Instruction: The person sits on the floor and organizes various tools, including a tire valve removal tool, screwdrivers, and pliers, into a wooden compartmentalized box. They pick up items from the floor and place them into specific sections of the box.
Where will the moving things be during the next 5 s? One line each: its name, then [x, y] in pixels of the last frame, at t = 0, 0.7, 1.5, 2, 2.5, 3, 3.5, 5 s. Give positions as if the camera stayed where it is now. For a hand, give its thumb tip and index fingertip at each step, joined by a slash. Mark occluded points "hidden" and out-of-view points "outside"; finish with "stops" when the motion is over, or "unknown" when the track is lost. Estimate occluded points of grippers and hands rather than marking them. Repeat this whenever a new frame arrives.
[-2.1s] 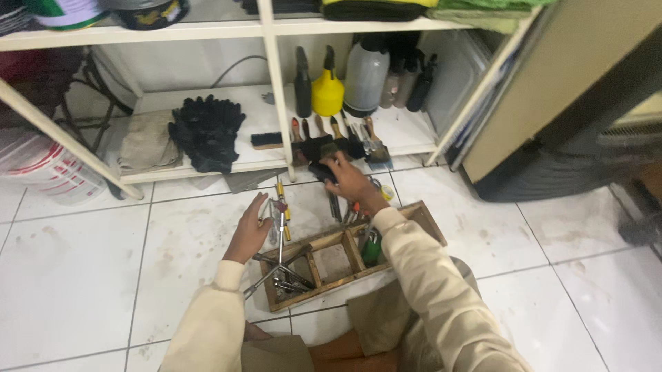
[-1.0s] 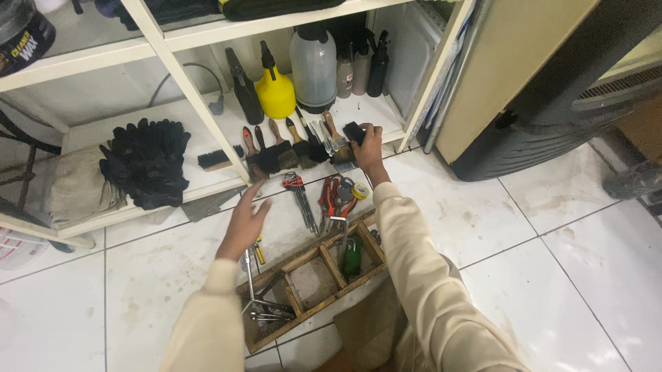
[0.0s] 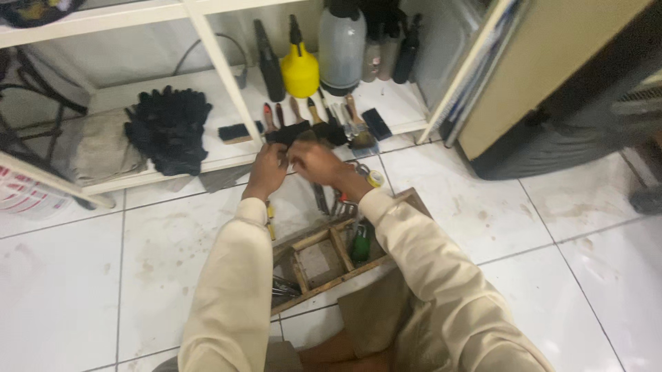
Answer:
black-bristled wooden scrub brush: [238, 131] [248, 128] [218, 154] [253, 158] [348, 118] [398, 99] [390, 114] [398, 118]
left hand: [285, 156]/[284, 146] [249, 187]/[237, 159] [243, 192]/[232, 167] [259, 194]/[258, 166] [320, 186]/[323, 160] [347, 183]/[352, 160] [338, 190]/[345, 170] [302, 217]/[305, 198]
right hand: [292, 161]/[287, 159] [244, 151]/[234, 122] [223, 165]/[213, 139] [255, 175]/[244, 133] [344, 133]/[347, 98] [392, 109]/[404, 87] [389, 121]/[396, 114] [390, 151]/[392, 147]

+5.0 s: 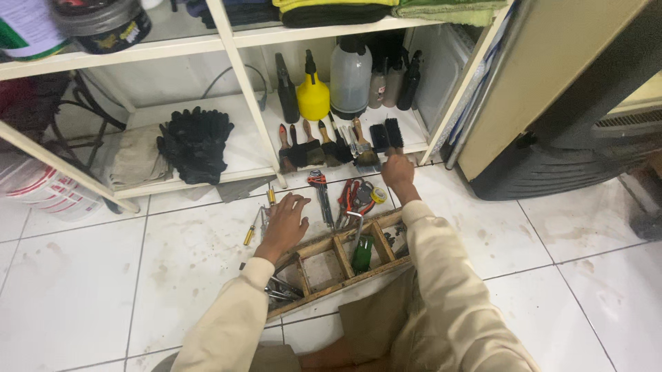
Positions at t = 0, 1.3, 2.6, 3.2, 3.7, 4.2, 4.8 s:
short red-handled screwdriver: [268, 211] [268, 211] [275, 218] [289, 214] [316, 234] [315, 250] [308, 262]
left hand: [304, 217]/[308, 201] [260, 263]/[255, 254] [248, 231]/[244, 220] [253, 235]/[249, 223] [255, 240]/[252, 229] [262, 245]/[262, 233] [260, 250]/[262, 239]
right hand: [387, 163]/[390, 160] [287, 231]/[286, 228] [273, 219]/[270, 211] [284, 219]/[288, 210] [309, 237]/[312, 225] [310, 250]/[311, 240] [304, 265]/[306, 254]

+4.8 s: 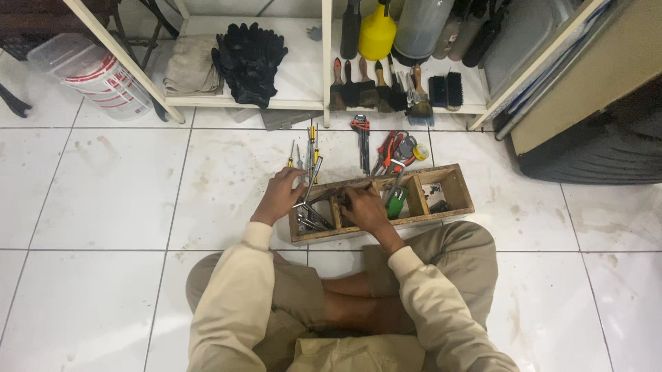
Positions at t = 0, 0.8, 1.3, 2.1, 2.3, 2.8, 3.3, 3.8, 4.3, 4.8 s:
small yellow-and-black screwdriver: [290, 159] [290, 159] [290, 164] [288, 170] [286, 167] [307, 143] [308, 165] [315, 163] [352, 143] [354, 163]
clear-handled tester screwdriver: [300, 160] [300, 160] [300, 160] [304, 173] [309, 166] [338, 142] [348, 167] stops
left hand: [305, 182]/[307, 172] [296, 172]/[297, 166] [284, 163]/[290, 162] [289, 187]/[285, 179] [290, 178]/[283, 175] [309, 149]/[311, 136] [308, 155]/[307, 148] [315, 155]/[311, 147] [285, 142]/[292, 155] [308, 163]/[308, 148]
right hand: [343, 205]/[346, 195] [333, 162]/[330, 165] [315, 171]/[303, 166] [322, 179]/[315, 170] [318, 171]/[313, 161] [344, 147]/[348, 137] [342, 167]/[340, 155] [327, 157]/[329, 148] [348, 142]/[349, 133] [350, 163]/[350, 153]

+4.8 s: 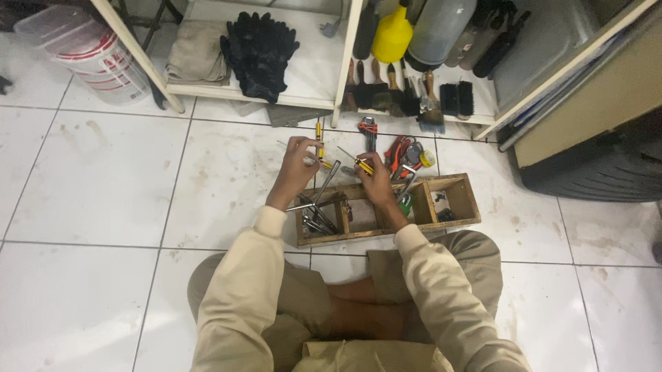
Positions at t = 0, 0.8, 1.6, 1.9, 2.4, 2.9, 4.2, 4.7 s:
small yellow-and-black screwdriver: [362, 164] [365, 178] [351, 179] [353, 181] [355, 184] [364, 192] [370, 220] [370, 220]
left hand: [317, 162]/[319, 147] [316, 168]/[320, 161] [333, 165]/[336, 167] [339, 168]/[341, 169] [346, 173]/[346, 172] [355, 186]/[358, 193] [346, 179]/[359, 169] [334, 169]/[342, 162]
right hand: [357, 165]/[358, 155] [355, 181]/[359, 181] [370, 177]/[371, 189] [375, 179]/[370, 183] [378, 184]/[363, 158] [374, 191]/[375, 185] [383, 197]/[380, 198] [365, 211]/[363, 206]

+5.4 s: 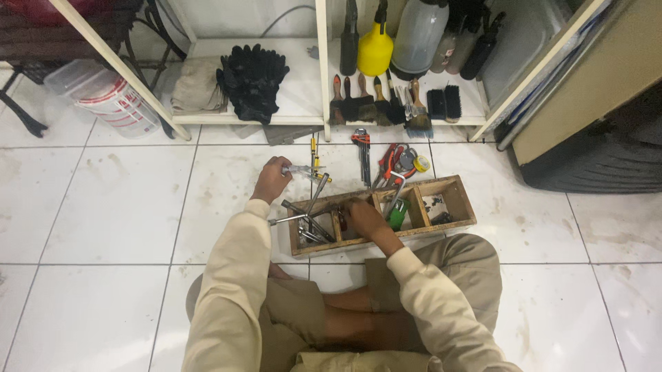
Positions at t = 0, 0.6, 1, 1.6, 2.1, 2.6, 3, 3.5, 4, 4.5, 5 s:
clear-handled tester screwdriver: [298, 169] [294, 172] [294, 171] [290, 161] [306, 168] [300, 168] [299, 166] [309, 150] [337, 167] [347, 192] [336, 207]
left hand: [288, 173]/[289, 164] [287, 176]/[287, 168] [290, 175]/[289, 166] [289, 168]/[284, 163] [301, 175]/[299, 167] [288, 165]/[287, 163] [286, 164]/[289, 163] [289, 167]/[290, 183] [277, 167]/[280, 176] [284, 173]/[285, 172] [301, 188]/[305, 184]
right hand: [346, 209]/[347, 215] [349, 221]/[351, 216] [356, 220]/[360, 222] [346, 159]/[339, 155] [339, 167]/[338, 143] [332, 171]/[328, 167] [334, 166]/[332, 168] [348, 157]/[346, 157] [341, 145]/[343, 144] [336, 145]/[340, 158] [330, 175]/[325, 172]

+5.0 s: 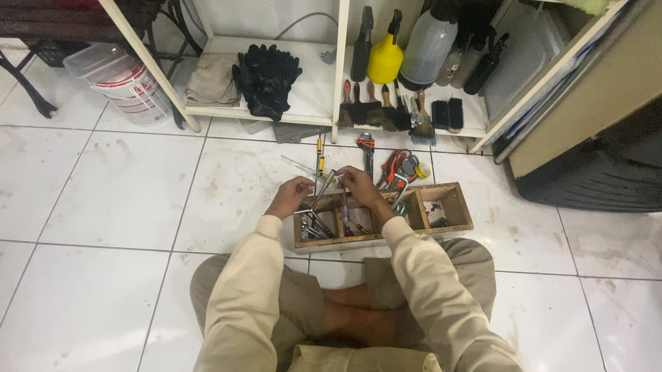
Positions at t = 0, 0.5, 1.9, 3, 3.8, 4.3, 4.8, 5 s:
clear-handled tester screwdriver: [345, 208] [350, 217] [351, 224] [361, 221] [354, 220] stops
right hand: [340, 177]/[335, 174] [347, 200]/[346, 198] [361, 222]/[364, 225] [378, 195]/[382, 192] [362, 206]/[356, 202] [349, 216]/[353, 209] [361, 222]/[364, 226] [361, 220]/[365, 224]

